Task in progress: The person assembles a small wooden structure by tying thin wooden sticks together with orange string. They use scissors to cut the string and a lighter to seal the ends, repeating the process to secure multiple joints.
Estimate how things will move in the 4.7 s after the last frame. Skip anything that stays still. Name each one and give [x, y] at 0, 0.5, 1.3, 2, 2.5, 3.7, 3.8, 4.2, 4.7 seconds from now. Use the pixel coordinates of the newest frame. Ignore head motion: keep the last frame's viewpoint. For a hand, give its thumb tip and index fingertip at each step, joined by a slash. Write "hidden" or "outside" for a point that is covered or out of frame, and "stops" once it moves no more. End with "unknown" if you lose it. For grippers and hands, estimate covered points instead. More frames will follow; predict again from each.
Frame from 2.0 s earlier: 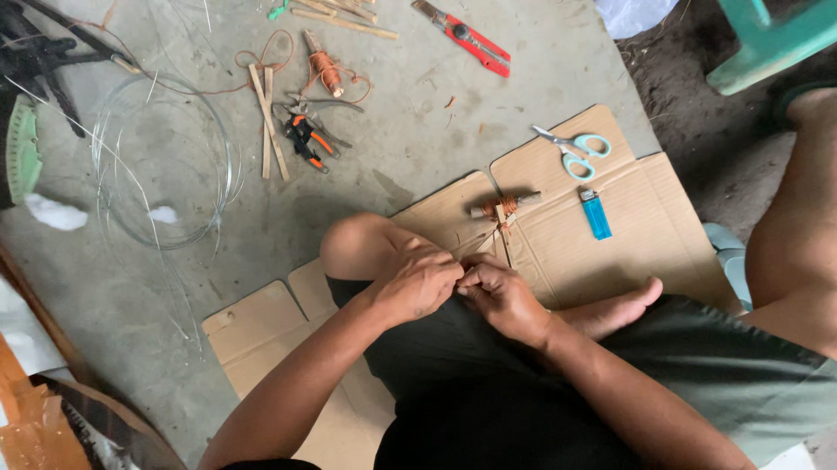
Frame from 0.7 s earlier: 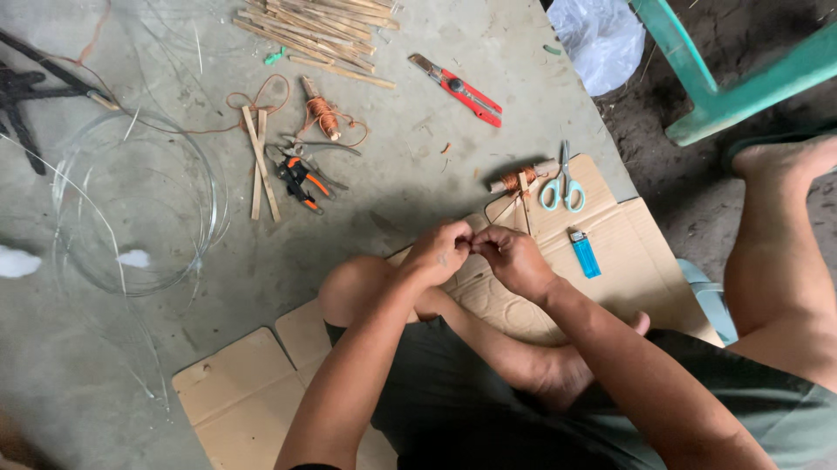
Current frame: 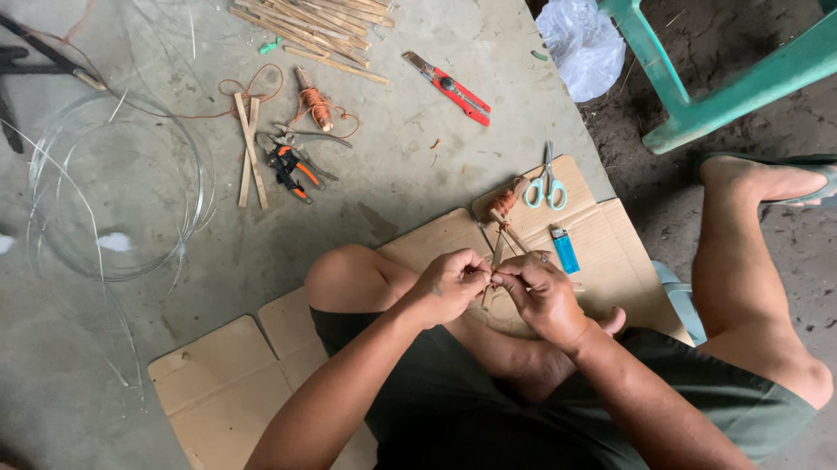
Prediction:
tied wooden stick frame: [502, 248] [503, 243] [509, 226] [515, 227] [519, 232] [533, 251] [531, 250] [495, 245] [548, 302]
left hand: [489, 275]/[489, 277] [484, 259]/[486, 255] [464, 258]/[467, 249] [472, 238]/[468, 238] [469, 234]/[467, 236] [471, 249]/[469, 247] [472, 254]/[470, 253] [493, 268]/[489, 269] [524, 292]/[519, 291]
right hand: [497, 280]/[499, 273] [497, 269]/[490, 271] [480, 249]/[477, 251] [477, 238]/[477, 237] [484, 240]/[482, 238] [495, 284]/[502, 284] [498, 287]/[505, 289] [525, 286]/[523, 275] [547, 307]/[552, 323]

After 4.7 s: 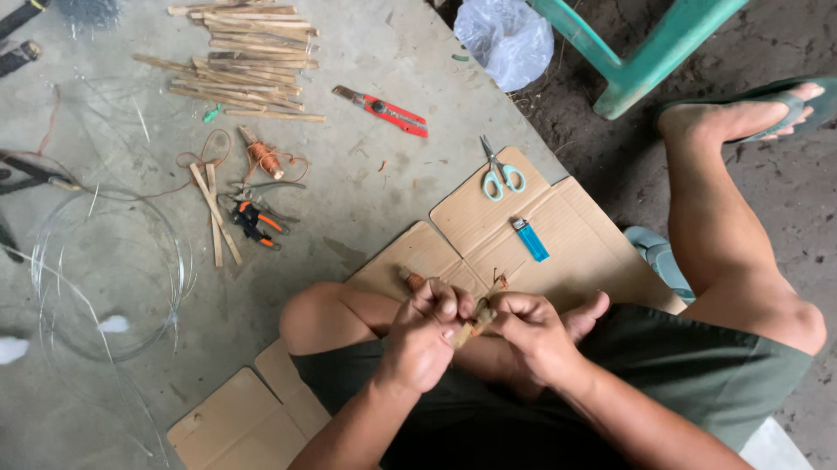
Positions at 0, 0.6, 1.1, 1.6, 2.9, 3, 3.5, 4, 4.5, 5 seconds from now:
tied wooden stick frame: [484, 308] [492, 318] [478, 315] [486, 316] [484, 330] stops
left hand: [451, 306]/[448, 305] [467, 308]/[467, 315] [472, 297]/[471, 301] [485, 332]/[480, 329] [472, 356]/[473, 346] [473, 358]/[473, 352] [477, 364]/[472, 359] [475, 350]/[471, 346] [472, 356]/[467, 350] [474, 363]/[475, 357]
right hand: [491, 312]/[498, 327] [510, 330]/[519, 346] [486, 292]/[488, 292] [489, 343]/[488, 333] [490, 362]/[485, 357] [489, 360]/[483, 355] [487, 363]/[483, 354] [490, 357]/[487, 360] [486, 351]/[484, 354] [485, 349]/[483, 353]

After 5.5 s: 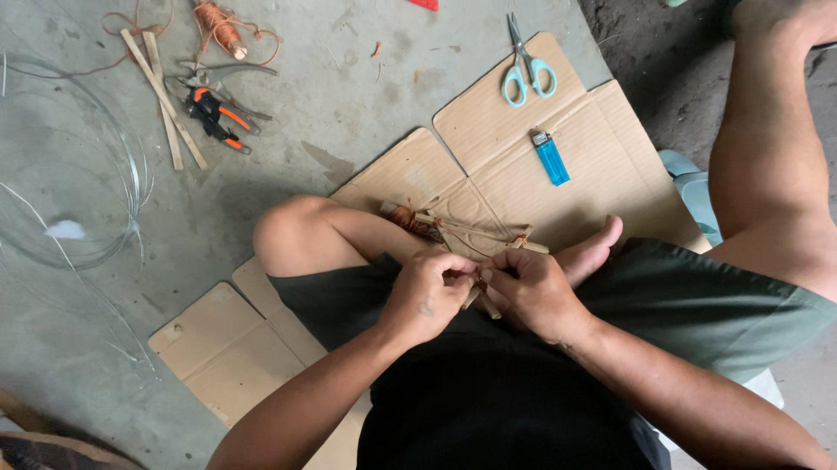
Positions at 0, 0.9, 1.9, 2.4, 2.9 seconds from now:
tied wooden stick frame: [487, 248] [485, 202] [493, 235] [490, 237] [514, 216]
left hand: [472, 277]/[473, 269] [467, 227]/[465, 225] [473, 255]/[473, 240] [477, 266]/[462, 268] [492, 237]/[482, 238]
right hand: [486, 272]/[484, 273] [496, 228]/[489, 226] [493, 264]/[491, 274] [499, 272]/[502, 279] [526, 239]/[562, 255]

